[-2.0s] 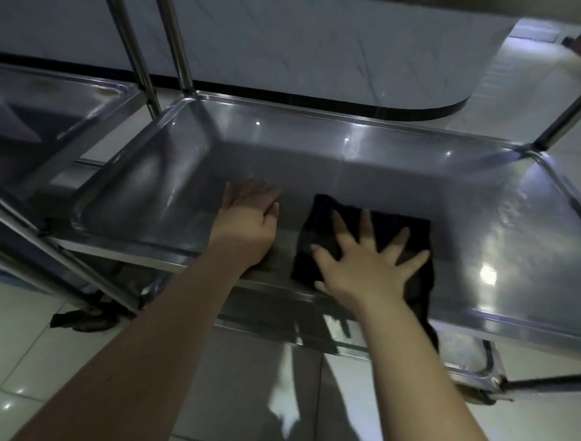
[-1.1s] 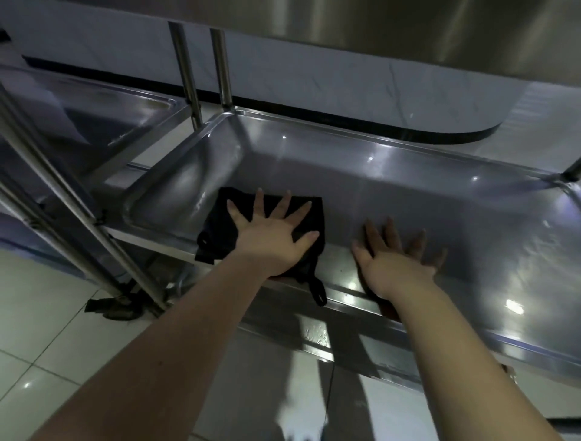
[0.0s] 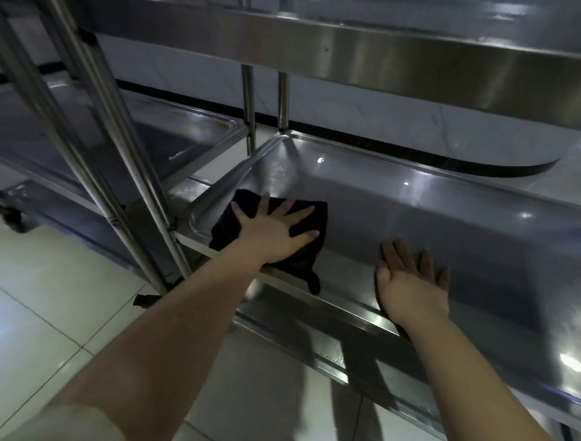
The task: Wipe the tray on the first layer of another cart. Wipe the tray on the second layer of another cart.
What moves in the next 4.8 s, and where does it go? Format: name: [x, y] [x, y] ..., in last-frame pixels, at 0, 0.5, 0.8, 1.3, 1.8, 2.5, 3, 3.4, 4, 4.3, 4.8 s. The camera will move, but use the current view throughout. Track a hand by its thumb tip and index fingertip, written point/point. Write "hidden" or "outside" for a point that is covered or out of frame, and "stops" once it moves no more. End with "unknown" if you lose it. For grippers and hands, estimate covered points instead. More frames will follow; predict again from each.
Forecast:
black cleaning cloth: [271, 233] [312, 251] [269, 235] [330, 259] [326, 282] [441, 369] outside outside outside [526, 427] [504, 404]
left hand: [316, 233]/[312, 206] [363, 257]/[359, 227] [315, 232]/[304, 203] [385, 260]/[371, 228] [316, 230]/[310, 212] [378, 319]/[379, 307] outside [503, 409]/[500, 402] [422, 358]/[426, 339] stops
right hand: [383, 262]/[387, 237] [380, 264]/[385, 237] [380, 261]/[385, 235] [379, 270]/[381, 236] [376, 244]/[380, 246] [508, 381]/[540, 372] outside outside outside/[509, 415] [495, 410]/[514, 388] [475, 392]/[488, 366]

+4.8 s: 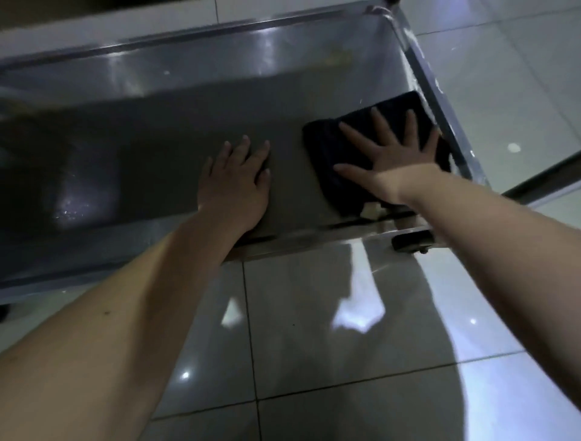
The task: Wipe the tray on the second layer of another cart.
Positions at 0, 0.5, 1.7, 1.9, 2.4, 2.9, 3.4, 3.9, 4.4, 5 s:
black cleaning cloth: [376, 156] [297, 160] [433, 167] [332, 193] [420, 167] [227, 157] [385, 134] [254, 189] [295, 197] [190, 212]
left hand: [265, 166]/[263, 137] [232, 158]/[232, 115] [224, 172]/[219, 140] [221, 169]/[220, 139] [170, 180]/[163, 147] [140, 185]/[140, 154] [146, 188]/[143, 156] [143, 187]/[141, 155] [146, 187]/[145, 155] [230, 203]/[213, 163]
right hand: [339, 165]/[347, 121] [248, 176]/[252, 133] [388, 176]/[411, 142] [282, 209]/[297, 167] [373, 177]/[395, 143] [180, 170]/[193, 131] [334, 130]/[365, 108] [227, 216]/[229, 171] [248, 202]/[270, 164] [246, 176]/[248, 141]

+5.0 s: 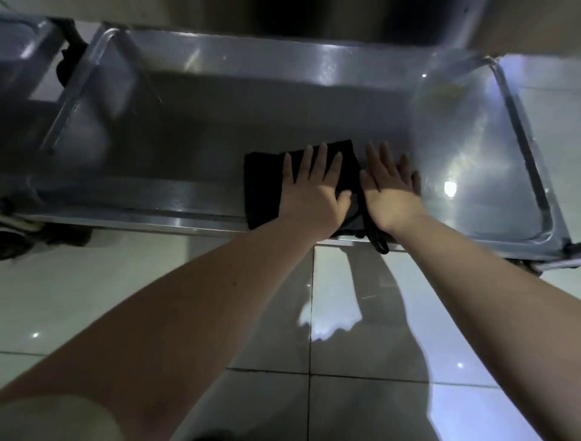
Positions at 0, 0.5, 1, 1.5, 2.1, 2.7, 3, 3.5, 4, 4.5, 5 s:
black cleaning cloth: [304, 191] [248, 164] [243, 147] [299, 149] [174, 142] [243, 133] [149, 129] [241, 137] [106, 150] [224, 181] [222, 186]
left hand: [346, 192]/[337, 154] [301, 157]/[290, 125] [286, 144]/[278, 109] [343, 154]/[336, 120] [219, 137]/[203, 105] [287, 134]/[276, 101] [195, 121]/[175, 96] [284, 140]/[273, 107] [155, 140]/[132, 112] [265, 182]/[250, 144] [264, 190]/[250, 149]
right hand: [362, 172]/[368, 143] [349, 172]/[351, 145] [350, 171]/[352, 143] [352, 172]/[354, 141] [323, 172]/[322, 156] [285, 168]/[300, 147] [284, 173]/[300, 152] [288, 170]/[304, 148] [283, 169]/[305, 150] [291, 173]/[306, 154] [292, 198]/[297, 168]

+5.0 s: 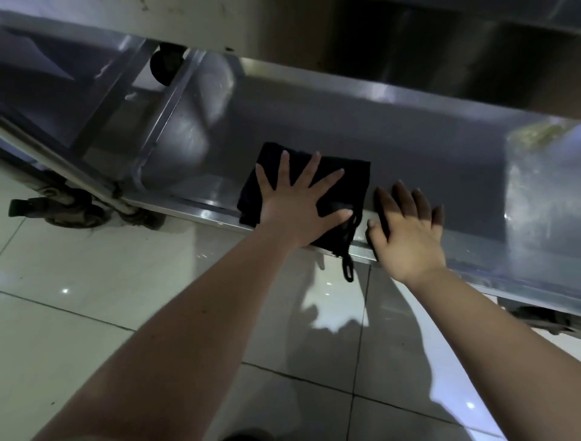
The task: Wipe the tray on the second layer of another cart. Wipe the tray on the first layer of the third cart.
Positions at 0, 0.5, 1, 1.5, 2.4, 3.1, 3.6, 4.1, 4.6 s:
black cleaning cloth: [306, 198] [293, 200] [372, 225] [362, 226] [323, 212] [368, 223] outside hidden hidden
left hand: [349, 209]/[338, 165] [348, 202]/[321, 161] [350, 192]/[349, 159] [408, 222]/[402, 186] [362, 211]/[352, 176] [346, 182]/[344, 174] unknown
right hand: [373, 221]/[378, 190] [396, 211]/[391, 185] [401, 205]/[411, 175] [409, 214]/[416, 180] [404, 225]/[410, 193] [411, 207]/[412, 186] unknown

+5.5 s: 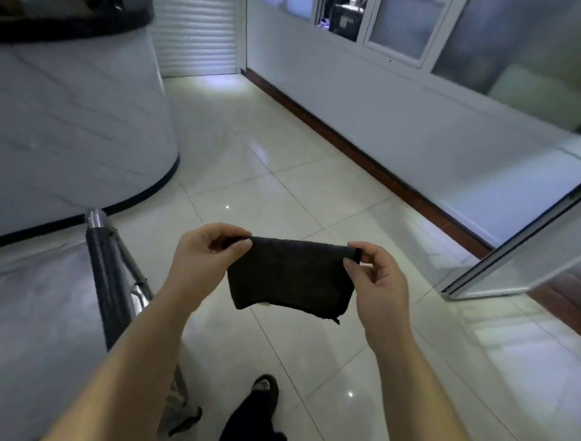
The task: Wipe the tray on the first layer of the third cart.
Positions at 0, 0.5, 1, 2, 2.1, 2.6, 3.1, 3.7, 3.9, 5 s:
black cleaning cloth: [292, 275] [249, 156] [164, 129] outside outside outside outside outside outside outside
left hand: [248, 242]/[252, 236] [222, 158]/[228, 149] [144, 132]/[152, 130] outside outside outside outside outside outside [16, 394]/[18, 405]
right hand: [348, 259]/[347, 247] [278, 153]/[266, 140] [189, 126]/[179, 121] outside outside outside outside outside outside outside

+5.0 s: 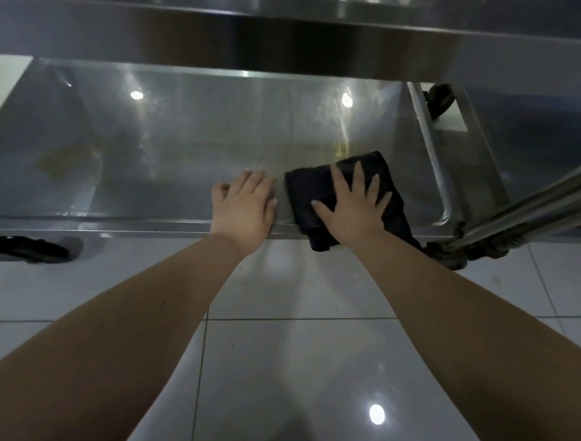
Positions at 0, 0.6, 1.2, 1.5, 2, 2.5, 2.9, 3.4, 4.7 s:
black cleaning cloth: [347, 200] [402, 181] [412, 171] [327, 176] [411, 191] [317, 197] [310, 196] [361, 175] [255, 192]
left hand: [272, 197]/[270, 176] [281, 192]/[275, 164] [273, 189]/[268, 157] [274, 187]/[267, 157] [280, 188]/[273, 160] [260, 169]/[266, 154] [227, 177]/[229, 153] [224, 175]/[225, 152] [273, 183]/[276, 156]
right hand: [315, 198]/[336, 162] [361, 162]/[385, 146] [368, 156]/[388, 138] [281, 183]/[292, 152] [369, 188]/[385, 163] [268, 215]/[273, 176] [262, 203]/[276, 167] [313, 166]/[333, 146] [281, 188]/[289, 159]

